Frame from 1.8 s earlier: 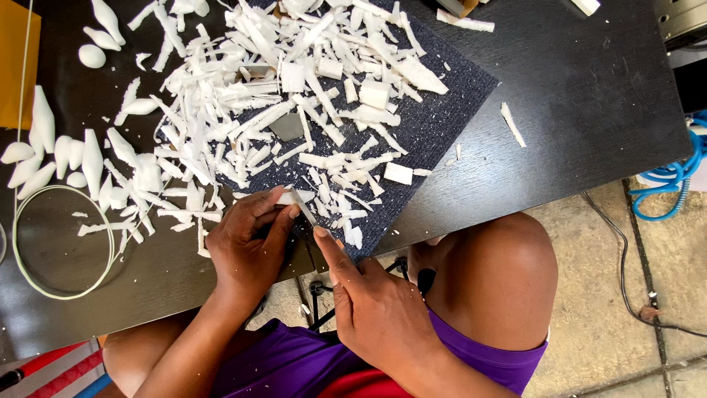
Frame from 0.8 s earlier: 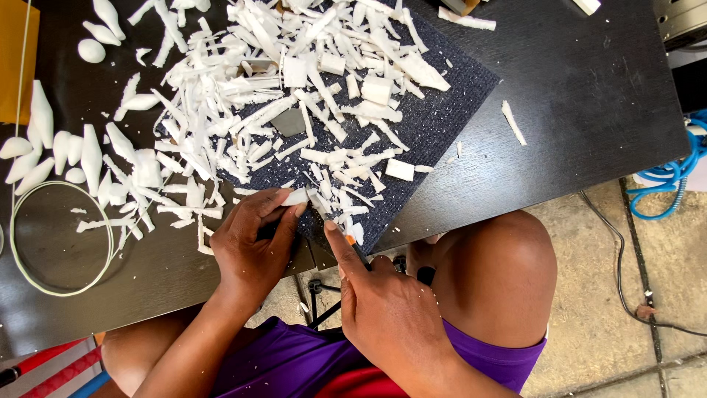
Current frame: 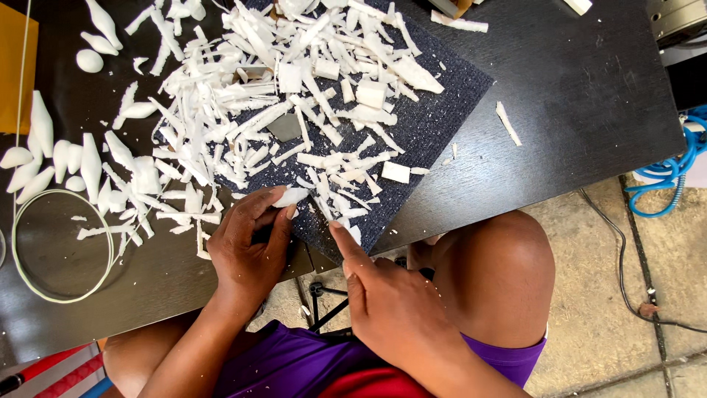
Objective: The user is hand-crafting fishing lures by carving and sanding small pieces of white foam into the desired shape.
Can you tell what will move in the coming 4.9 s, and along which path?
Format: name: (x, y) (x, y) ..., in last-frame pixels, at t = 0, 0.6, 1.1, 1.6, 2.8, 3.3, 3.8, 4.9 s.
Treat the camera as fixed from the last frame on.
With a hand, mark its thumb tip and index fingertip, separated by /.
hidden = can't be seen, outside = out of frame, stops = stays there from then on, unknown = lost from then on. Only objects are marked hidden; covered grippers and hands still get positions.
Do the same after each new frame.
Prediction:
knife with black and orange handle: (335, 229) (332, 224) (318, 222) (329, 218) (332, 224) (325, 222) (322, 223) (325, 216)
right hand: (354, 281)/(334, 222) (345, 272)/(331, 220) (334, 273)/(318, 217) (326, 255)/(309, 200) (352, 275)/(335, 218) (338, 272)/(327, 219) (339, 275)/(326, 221) (324, 253)/(308, 197)

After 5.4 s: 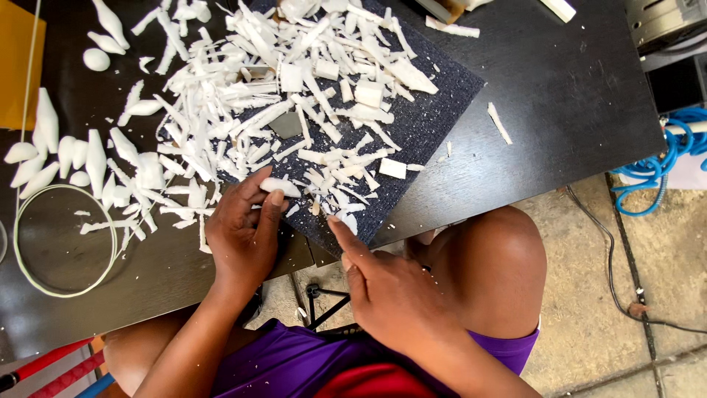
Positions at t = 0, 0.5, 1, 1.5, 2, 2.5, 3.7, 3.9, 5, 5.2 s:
small tapered white foam lure body: (279, 187) (272, 191) (264, 190) (260, 183) (282, 180) (276, 177) (289, 176) (280, 173) (280, 171) (274, 175)
knife with black and orange handle: (331, 224) (345, 160) (328, 143) (326, 137) (333, 136) stops
left hand: (275, 193)/(267, 171) (256, 193)/(267, 160) (245, 201)/(274, 163) (216, 178)/(287, 169) (254, 176)/(297, 186) (245, 174)/(257, 161) (279, 188)/(288, 161) (273, 182)/(285, 152) (284, 189)/(280, 160) (282, 190)/(269, 158)
right hand: (353, 271)/(334, 216) (351, 185)/(338, 130) (332, 160)/(318, 120) (327, 155)/(311, 116) (294, 192)/(275, 169) (300, 181)/(285, 167) (296, 198)/(303, 194) (292, 196)/(292, 192) (319, 175)/(307, 168) (392, 102)/(385, 92)

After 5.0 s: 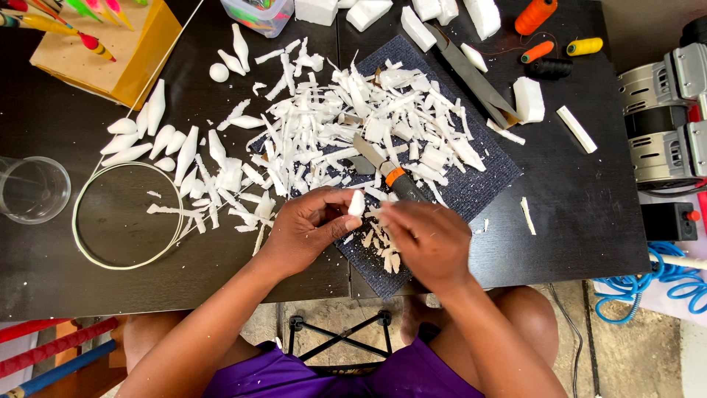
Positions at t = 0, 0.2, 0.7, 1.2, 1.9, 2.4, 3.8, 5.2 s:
small tapered white foam lure body: (356, 205) (353, 207) (338, 203) (334, 205) (336, 219) (336, 217) stops
small grey sandpaper piece: (361, 165) (361, 165) (361, 165) hidden hidden (355, 218) (338, 201) (336, 199)
left hand: (356, 220)/(358, 195) (355, 221)/(353, 192) (342, 209)/(352, 193) (332, 212)/(333, 196) (335, 226)/(337, 216) (330, 226)/(329, 220) stops
right hand: (387, 216)/(384, 208) (461, 173)/(461, 165) (482, 168)/(483, 156) (365, 172)/(352, 174) (389, 201)/(369, 198) (360, 249)/(360, 220) (354, 217)/(341, 209) (350, 216)/(334, 206)

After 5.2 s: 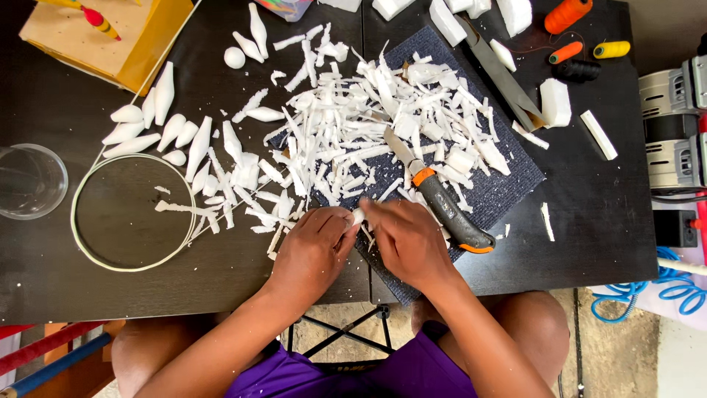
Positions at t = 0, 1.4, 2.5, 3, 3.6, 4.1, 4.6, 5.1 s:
small grey sandpaper piece: (363, 203) (362, 208) (366, 199) (367, 198) (368, 197) (382, 196) (367, 202) (369, 200)
left hand: (354, 226)/(346, 225) (354, 224)/(352, 230) (355, 221)/(348, 216) stops
right hand: (375, 220)/(359, 209) (370, 222)/(358, 220) (377, 216)/(365, 205) (383, 216)/(365, 204) (382, 217)/(363, 205) (390, 209)/(377, 193) (376, 214)/(363, 199) (377, 214)/(366, 201)

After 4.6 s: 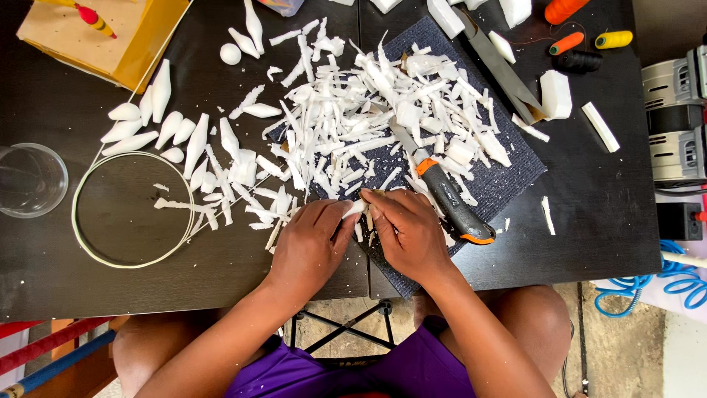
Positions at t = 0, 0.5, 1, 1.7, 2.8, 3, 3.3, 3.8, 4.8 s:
right hand: (374, 207)/(361, 192) (375, 207)/(365, 194) (379, 209)/(364, 196) (373, 217)/(357, 209) (375, 208)/(360, 198) (375, 214)/(355, 206) (383, 203)/(366, 190) stops

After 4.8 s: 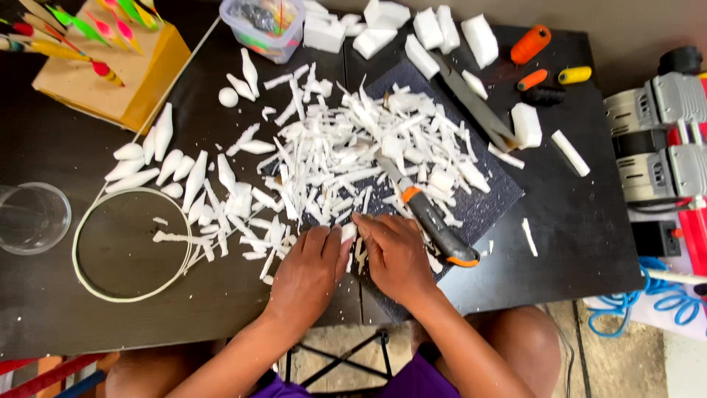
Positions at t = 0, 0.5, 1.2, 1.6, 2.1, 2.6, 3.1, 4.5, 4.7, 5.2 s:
right hand: (367, 231)/(354, 216) (365, 244)/(350, 230) (358, 239)/(345, 227) (359, 239)/(344, 228) (361, 242)/(343, 233) (362, 239)/(348, 231) (362, 235)/(351, 226) (358, 234)/(350, 218) (357, 236)/(343, 228) (361, 233)/(347, 225)

